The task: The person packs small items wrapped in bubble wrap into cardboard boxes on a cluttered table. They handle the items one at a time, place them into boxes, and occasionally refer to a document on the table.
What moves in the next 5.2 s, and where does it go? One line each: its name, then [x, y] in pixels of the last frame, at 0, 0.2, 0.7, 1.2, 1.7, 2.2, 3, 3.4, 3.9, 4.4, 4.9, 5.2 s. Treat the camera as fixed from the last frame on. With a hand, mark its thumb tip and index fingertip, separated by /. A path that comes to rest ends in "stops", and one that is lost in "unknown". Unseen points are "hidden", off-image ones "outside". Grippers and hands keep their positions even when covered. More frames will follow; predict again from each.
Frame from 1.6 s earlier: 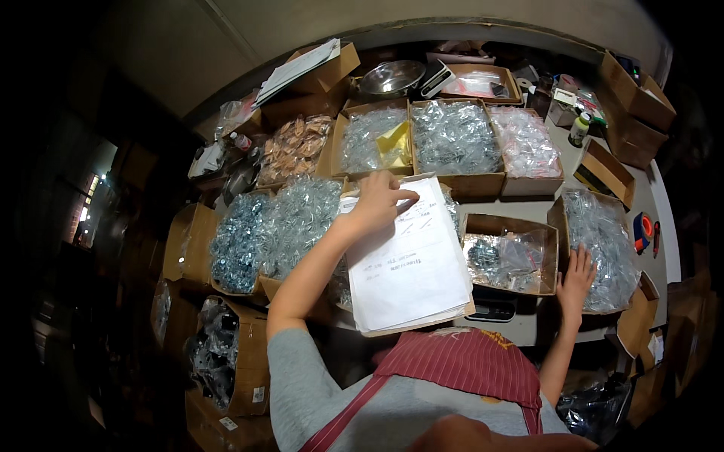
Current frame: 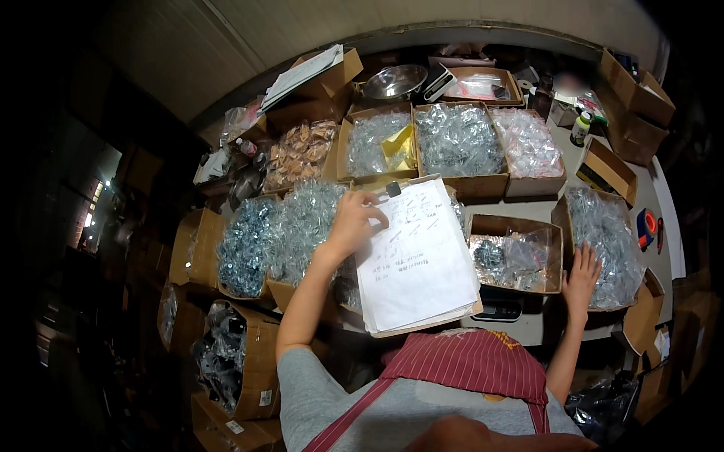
clipboard with handwritten sheets: [414, 257] [414, 257] [414, 257] [414, 257] [414, 257] [414, 257] [414, 257] [415, 257] [397, 238] [377, 232] [384, 231] [384, 231]
left hand: [373, 221]/[384, 224] [392, 221]/[398, 218] [400, 221]/[406, 221] [404, 217]/[427, 211] [402, 216]/[426, 212] [383, 254]/[396, 210] [339, 251]/[336, 242] [370, 295]/[371, 291] [365, 286]/[359, 267] [335, 267]/[331, 254] [432, 274]/[441, 260] [493, 295]/[498, 279]

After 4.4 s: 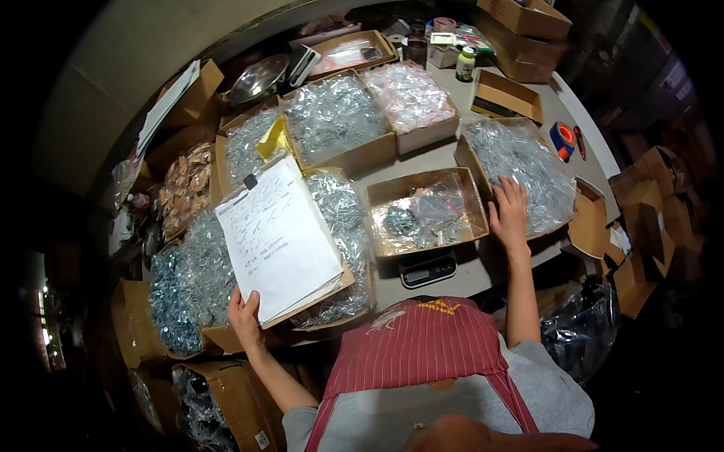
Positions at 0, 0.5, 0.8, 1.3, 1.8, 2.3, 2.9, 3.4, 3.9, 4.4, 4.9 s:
clear bag of flat gray parts: [438, 205] [438, 205] [438, 205] [428, 207] [434, 193] [396, 268] [396, 273] [397, 272] [401, 274] [404, 273] [387, 280]
small bag of wooden dowels: hidden hidden hidden hidden hidden [422, 201] [422, 201] [422, 201] [422, 201] [425, 198] [385, 262]
small clear bag of washers: hidden [445, 200] [440, 200] [401, 267] [403, 267] [392, 275] [389, 278] [391, 278] [396, 279] [396, 279] hidden
tiny clear bag of hardware: hidden hidden hidden hidden hidden [452, 218] [445, 203] [435, 201] [388, 247] [386, 248] hidden
left hand: [252, 293]/[245, 280] [340, 268]/[343, 250] [415, 263]/[416, 244] [398, 245]/[406, 234] [395, 239]/[406, 229] [387, 249]/[396, 238] [387, 253]/[391, 242] [391, 254]/[401, 227] [395, 258]/[399, 238] [394, 255]/[397, 238] [369, 263]/[380, 244]
right hand: [496, 207]/[496, 187] [450, 208]/[447, 196] [449, 197]/[450, 194] [437, 210]/[436, 190] [434, 214]/[437, 200] [460, 225]/[462, 219] [446, 209]/[442, 187] [438, 202]/[432, 191] [417, 198]/[437, 196] [428, 196]/[426, 189] [413, 225]/[420, 205]

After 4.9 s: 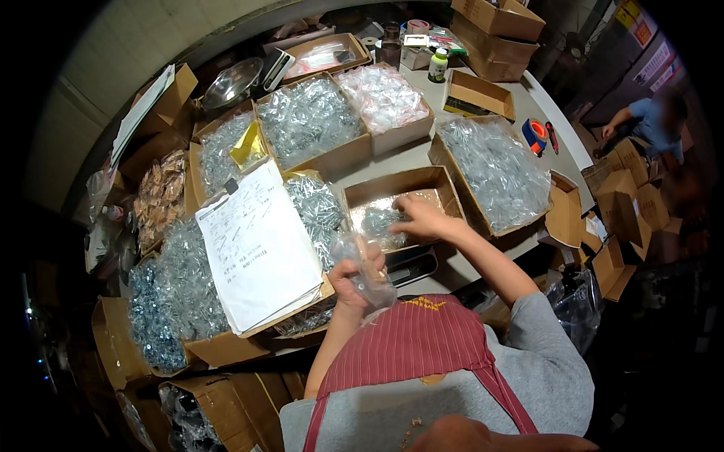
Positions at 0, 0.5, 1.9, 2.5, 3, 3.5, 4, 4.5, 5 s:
clear bag of bluish metal nuts: [378, 221] [378, 221] [357, 251] [358, 247] [366, 248] [380, 225] hidden hidden hidden
clear bag of flat gray parts: [372, 280] [381, 277] [373, 291] [376, 286] [391, 278] [394, 265] [387, 219] [379, 218] [378, 220]
small bag of wooden dowels: [369, 262] [371, 252] [360, 284] [362, 278] [381, 272] [397, 243] hidden hidden hidden
small clear bag of silver screws: [397, 224] [399, 204] [370, 256] [373, 247] hidden hidden hidden hidden hidden
left hand: [353, 264]/[362, 245] [364, 257]/[370, 237] [343, 275]/[357, 241] [347, 278]/[360, 238] [365, 271]/[382, 253] [378, 250]/[393, 238] [378, 219]/[380, 212] [294, 257]/[298, 241] [240, 276]/[238, 256]
right hand: [393, 225]/[398, 205] [405, 199]/[411, 194] [401, 226]/[398, 215] [395, 224]/[401, 215] [419, 234]/[420, 222] [413, 199]/[407, 204] [417, 215]/[426, 182] [403, 234]/[389, 210] [401, 236]/[390, 210]

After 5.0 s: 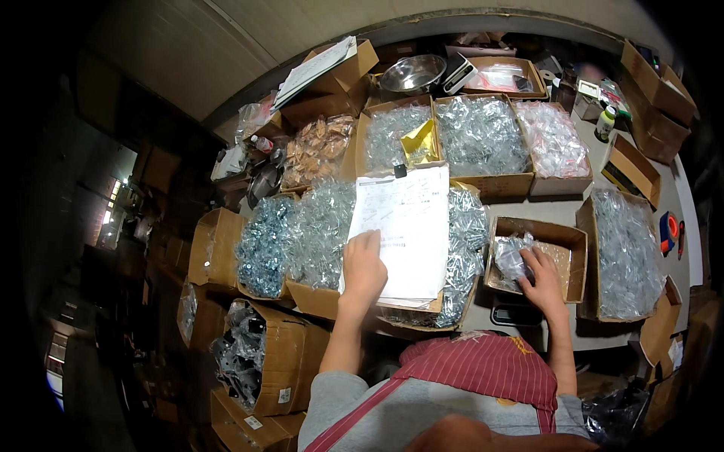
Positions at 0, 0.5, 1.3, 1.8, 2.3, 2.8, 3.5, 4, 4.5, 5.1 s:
clear bag of flat gray parts: [511, 257] [512, 257] [514, 256] [513, 258] [512, 258] [512, 257] [512, 257] [509, 256] [512, 259] [548, 253]
left hand: [372, 252]/[377, 234] [371, 239]/[376, 234] [408, 233]/[422, 205] [388, 230]/[395, 205] [373, 230]/[377, 205] [367, 215]/[369, 196] [391, 209]/[400, 188] [413, 206]/[423, 186] [443, 253]/[455, 239] [459, 270]/[467, 259]
right hand: [524, 280]/[526, 252] [522, 282]/[527, 253] [520, 279]/[538, 243] [520, 279]/[533, 249] [521, 279]/[534, 248] [521, 279]/[534, 248] [520, 278]/[534, 248] [519, 279]/[532, 251] [521, 281]/[529, 262] [552, 259]/[554, 250]

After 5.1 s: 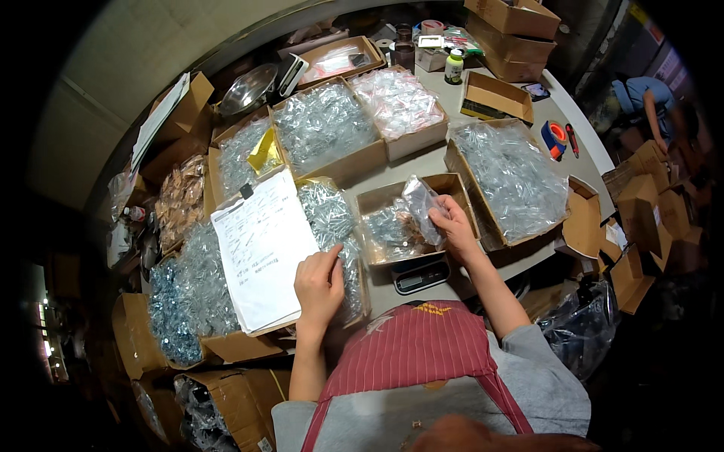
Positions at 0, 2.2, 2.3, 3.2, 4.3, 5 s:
clear bag of bluish metal nuts: [387, 227] [396, 227] [397, 222] [382, 260] [414, 260] [407, 261]
clear bag of flat gray parts: [424, 208] [439, 209] stops
left hand: [336, 263]/[339, 249] [344, 260]/[347, 247] [344, 260]/[349, 249] [376, 263]/[383, 249] [402, 270]/[403, 252] [391, 272]/[389, 248]
right hand: [431, 212]/[430, 203] [401, 228]/[398, 213] [399, 228]/[398, 212] [400, 298]/[395, 284] [412, 258]/[418, 250] [429, 245]/[420, 253]

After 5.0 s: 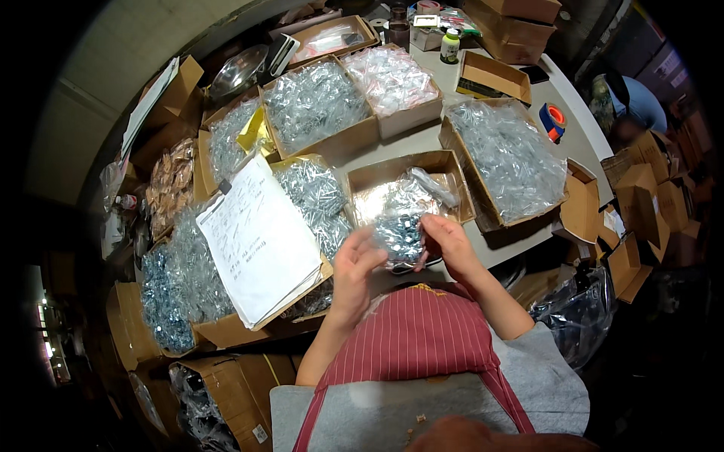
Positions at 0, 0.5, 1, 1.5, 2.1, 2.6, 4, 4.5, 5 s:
clear bag of bluish metal nuts: [398, 238] [392, 240] [384, 235] [395, 243] [391, 235] [389, 232] [387, 224] [391, 224] [394, 224]
left hand: [382, 251]/[380, 226] [391, 254]/[383, 222] [382, 255]/[380, 221] [382, 251]/[379, 224] [377, 252]/[364, 222] [373, 251]/[359, 222] [380, 255]/[365, 220] [385, 258]/[371, 220] [388, 260]/[374, 224]
right hand: [421, 222]/[413, 231] [407, 236]/[401, 227] [410, 230]/[402, 238] [410, 228]/[404, 237] [413, 229]/[405, 231] [413, 252]/[402, 219] [403, 247]/[407, 205] stops

